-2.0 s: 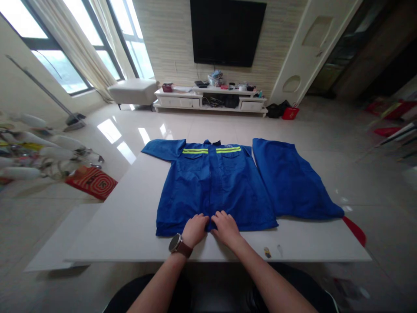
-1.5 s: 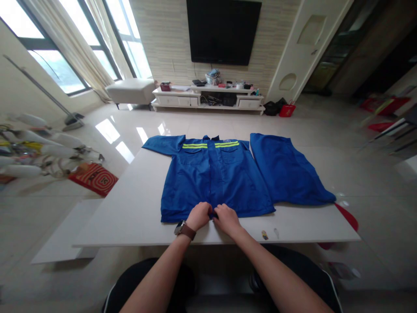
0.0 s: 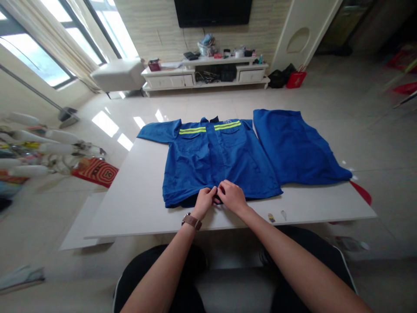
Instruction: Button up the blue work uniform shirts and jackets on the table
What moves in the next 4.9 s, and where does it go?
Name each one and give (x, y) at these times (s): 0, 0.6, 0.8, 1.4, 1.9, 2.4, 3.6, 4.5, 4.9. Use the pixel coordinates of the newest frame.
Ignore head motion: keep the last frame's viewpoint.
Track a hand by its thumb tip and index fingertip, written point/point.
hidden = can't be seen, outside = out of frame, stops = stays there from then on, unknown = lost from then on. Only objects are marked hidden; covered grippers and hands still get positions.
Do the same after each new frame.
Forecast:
blue work jacket with yellow reflective stripes: (216, 155) (216, 155) (215, 155) (215, 155) (216, 155) (216, 155) (216, 155) (211, 170) (210, 177)
left hand: (217, 187)/(218, 194) (217, 190)/(218, 200) (217, 191)/(218, 202) (217, 193)/(218, 200) (217, 194)/(218, 202) (216, 194)/(218, 202) (205, 198)/(210, 203) (206, 203)/(204, 196) (203, 205)/(202, 196)
right hand: (219, 188)/(219, 190) (220, 192)/(217, 190) (220, 192)/(217, 191) (220, 193)/(216, 190) (219, 195)/(216, 191) (219, 195)/(217, 192) (228, 187)/(225, 184) (231, 200)/(231, 191) (241, 200)/(236, 190)

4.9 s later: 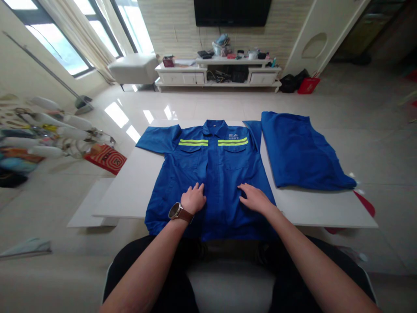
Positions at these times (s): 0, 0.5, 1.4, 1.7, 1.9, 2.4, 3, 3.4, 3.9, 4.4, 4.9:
blue work jacket with yellow reflective stripes: (214, 172) (213, 182) (214, 202) (214, 205) (212, 207) (212, 208) (215, 209) stops
left hand: (204, 197)/(204, 189) (210, 192)/(207, 179) (210, 186)/(209, 180) (206, 193)/(212, 182) (213, 191)/(211, 175) (212, 185)/(216, 173) (212, 183)/(212, 180) (213, 185)/(213, 179) (211, 183)/(214, 181) (213, 184)/(217, 182) (215, 184)/(218, 183)
right hand: (241, 196)/(238, 187) (237, 199)/(232, 190) (229, 191)/(228, 189) (222, 188)/(219, 183) (220, 187)/(215, 179) (213, 182)/(216, 173) (221, 185)/(216, 178) (223, 186)/(215, 174) (215, 184)/(214, 182) (216, 183)/(217, 181) (219, 184)/(218, 181)

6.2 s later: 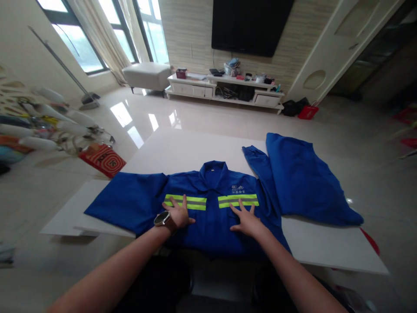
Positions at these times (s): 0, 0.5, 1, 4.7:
blue work jacket with yellow reflective stripes: (213, 232) (207, 196) (203, 171) (212, 187)

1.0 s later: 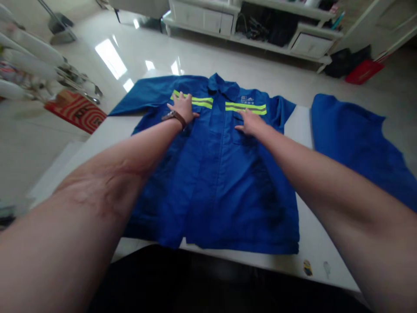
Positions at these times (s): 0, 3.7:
blue work jacket with yellow reflective stripes: (214, 143) (237, 181)
right hand: (230, 124)/(235, 118) (229, 259)/(223, 255)

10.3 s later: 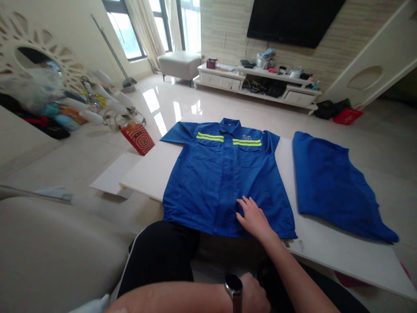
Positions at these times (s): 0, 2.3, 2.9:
left hand: outside (241, 236)/(246, 221) (256, 228)/(255, 228)

